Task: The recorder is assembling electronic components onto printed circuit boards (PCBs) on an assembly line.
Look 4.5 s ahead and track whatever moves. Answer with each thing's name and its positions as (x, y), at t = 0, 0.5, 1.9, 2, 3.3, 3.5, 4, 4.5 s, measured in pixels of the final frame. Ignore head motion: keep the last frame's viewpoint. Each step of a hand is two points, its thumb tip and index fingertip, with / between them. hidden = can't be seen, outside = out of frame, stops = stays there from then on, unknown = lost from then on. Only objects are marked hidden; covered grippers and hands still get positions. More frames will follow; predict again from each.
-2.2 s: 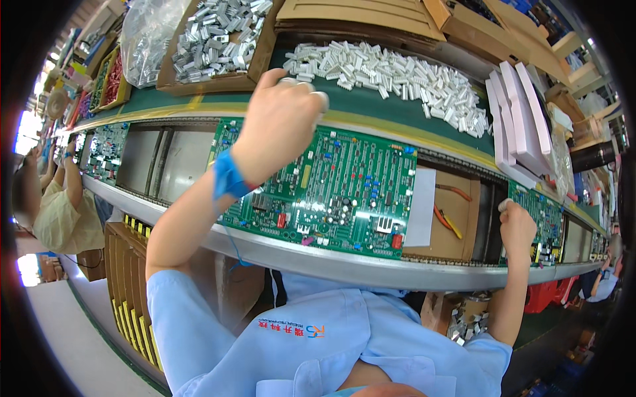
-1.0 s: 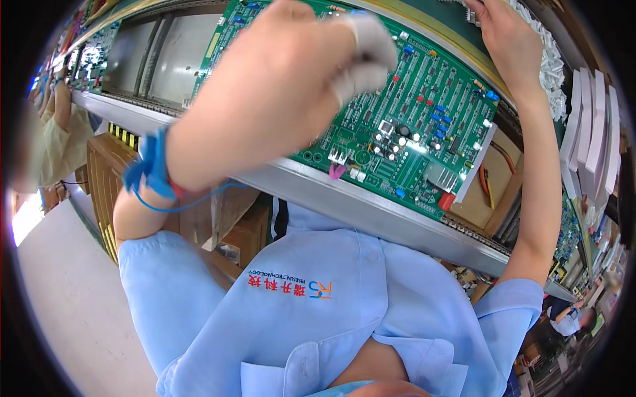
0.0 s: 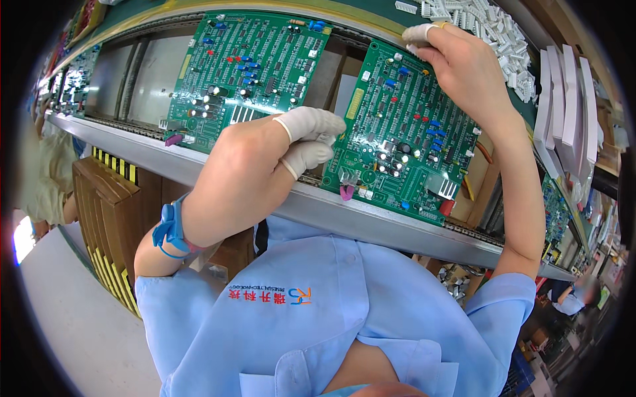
white plastic connector: (328, 140) (334, 159) (347, 165) stops
white plastic connector: (413, 49) (418, 70) stops
white plastic connector: hidden hidden hidden hidden (164, 132) (165, 126) (173, 117) (173, 117)
white plastic connector: hidden hidden hidden hidden outside outside (256, 7) (255, 21)
left hand: (319, 152)/(333, 122) (320, 169)/(316, 158) outside outside (173, 112)/(164, 112) (172, 107)/(159, 112) (159, 94)/(155, 92) outside
right hand: (418, 48)/(409, 31) (419, 41)/(422, 34) (417, 14)/(413, 10) (419, 14)/(414, 9) outside outside (251, 11)/(259, 6) (389, 10)/(389, 5)

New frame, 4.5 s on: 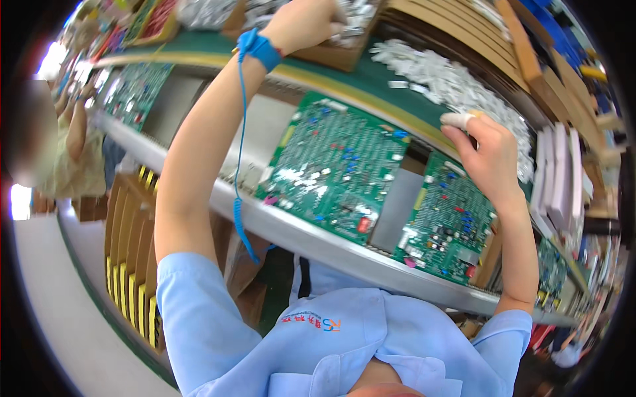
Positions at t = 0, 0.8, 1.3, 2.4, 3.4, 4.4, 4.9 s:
silver heat sink: hidden (307, 26) (304, 19) (482, 73) (472, 95) (571, 171) (573, 161)
foam sheet with black components: hidden (595, 185) (597, 200) (597, 200) (597, 200) (580, 183) (577, 178)
white cardboard box: (574, 179) (561, 169) (568, 170) (569, 180) (580, 202) (580, 202) (567, 190)
left hand: (336, 30)/(335, 24) (311, 30)/(316, 22) (307, 29)/(314, 19) (473, 80)/(491, 69) (459, 98)/(480, 83) (573, 173)/(566, 168) (570, 161)/(568, 163)
right hand: (449, 130)/(449, 124) (576, 170)/(581, 157) (576, 183)/(567, 189) (569, 197)/(570, 194) (579, 208)/(582, 199) (569, 186)/(575, 175) (576, 165)/(572, 166)

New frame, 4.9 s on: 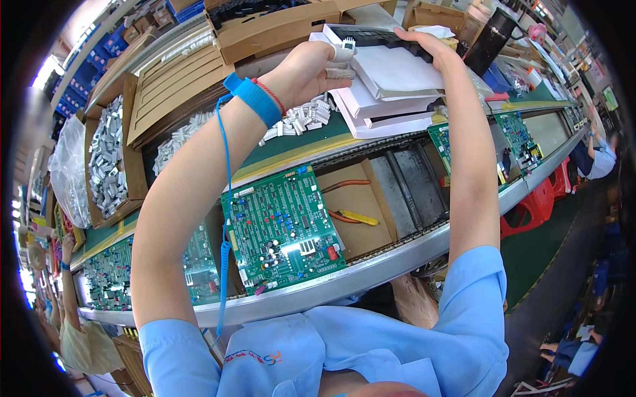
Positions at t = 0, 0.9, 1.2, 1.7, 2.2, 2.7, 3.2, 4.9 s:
silver heat sink: (348, 46) hidden hidden (449, 70) (322, 122) (269, 129) (223, 164) (175, 275)
foam sheet with black components: (386, 48) (445, 54) (466, 54) (534, 28) (389, 54) (378, 54) (362, 52) (394, 53)
white cardboard box: (373, 74) (382, 74) (390, 74) (395, 59) (392, 77) stops
left hand: (337, 53)/(351, 52) (349, 31)/(362, 30) (362, 33)/(373, 31) (446, 74)/(444, 72) (316, 134)/(324, 121) (257, 142)/(272, 128) (217, 177)/(225, 163) (193, 268)/(196, 219)
right hand: (391, 35)/(402, 39) (460, 16)/(451, 20) (485, 9)/(476, 11) unknown

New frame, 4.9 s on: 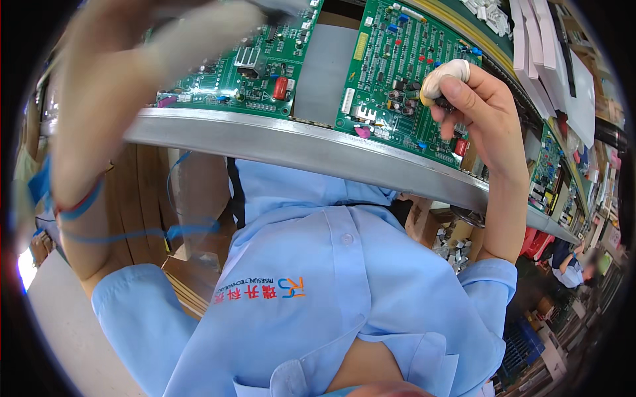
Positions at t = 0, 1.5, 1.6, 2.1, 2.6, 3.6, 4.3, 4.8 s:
small black block component: (442, 100) (454, 80) (439, 80) (418, 91) (399, 101) (396, 117) hidden hidden
small black block component: hidden hidden hidden hidden hidden hidden (526, 57) (223, 45)
left hand: (459, 26)/outside (367, 98)/(358, 90) (356, 99)/(344, 90) (376, 111)/(355, 107) (365, 31)/(345, 31) outside unknown
right hand: (444, 79)/(424, 84) (441, 97)/(435, 67) (434, 94)/(425, 65) (420, 110)/(422, 76) (402, 113)/(400, 92) (571, 111)/(577, 103) (521, 62)/(521, 35) (234, 50)/(214, 31)

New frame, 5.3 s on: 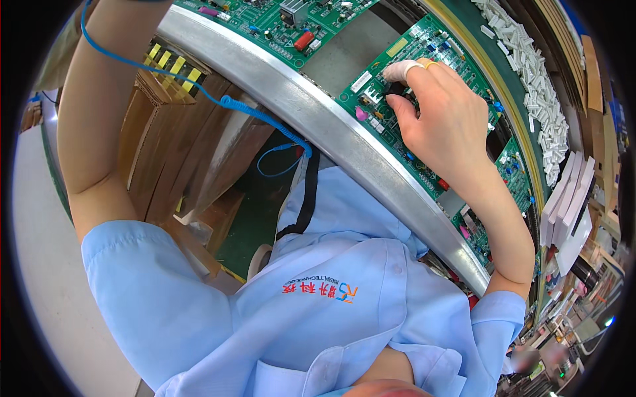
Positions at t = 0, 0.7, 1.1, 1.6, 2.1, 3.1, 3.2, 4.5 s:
silver heat sink: hidden (414, 14) (392, 56) hidden hidden hidden hidden hidden
small black block component: (395, 88) (398, 92) (395, 103) stops
left hand: outside (414, 2)/outside (382, 61)/(419, 50) (380, 77)/(428, 78) (390, 66)/(437, 79) (471, 47)/(492, 52) (481, 61)/(501, 68) outside
right hand: (397, 99)/(398, 82) (398, 101)/(397, 75) (480, 118)/(486, 84) (509, 163)/(515, 141) (517, 171)/(523, 151) (496, 316)/(502, 314) (504, 310)/(511, 308) (594, 120)/(591, 122)

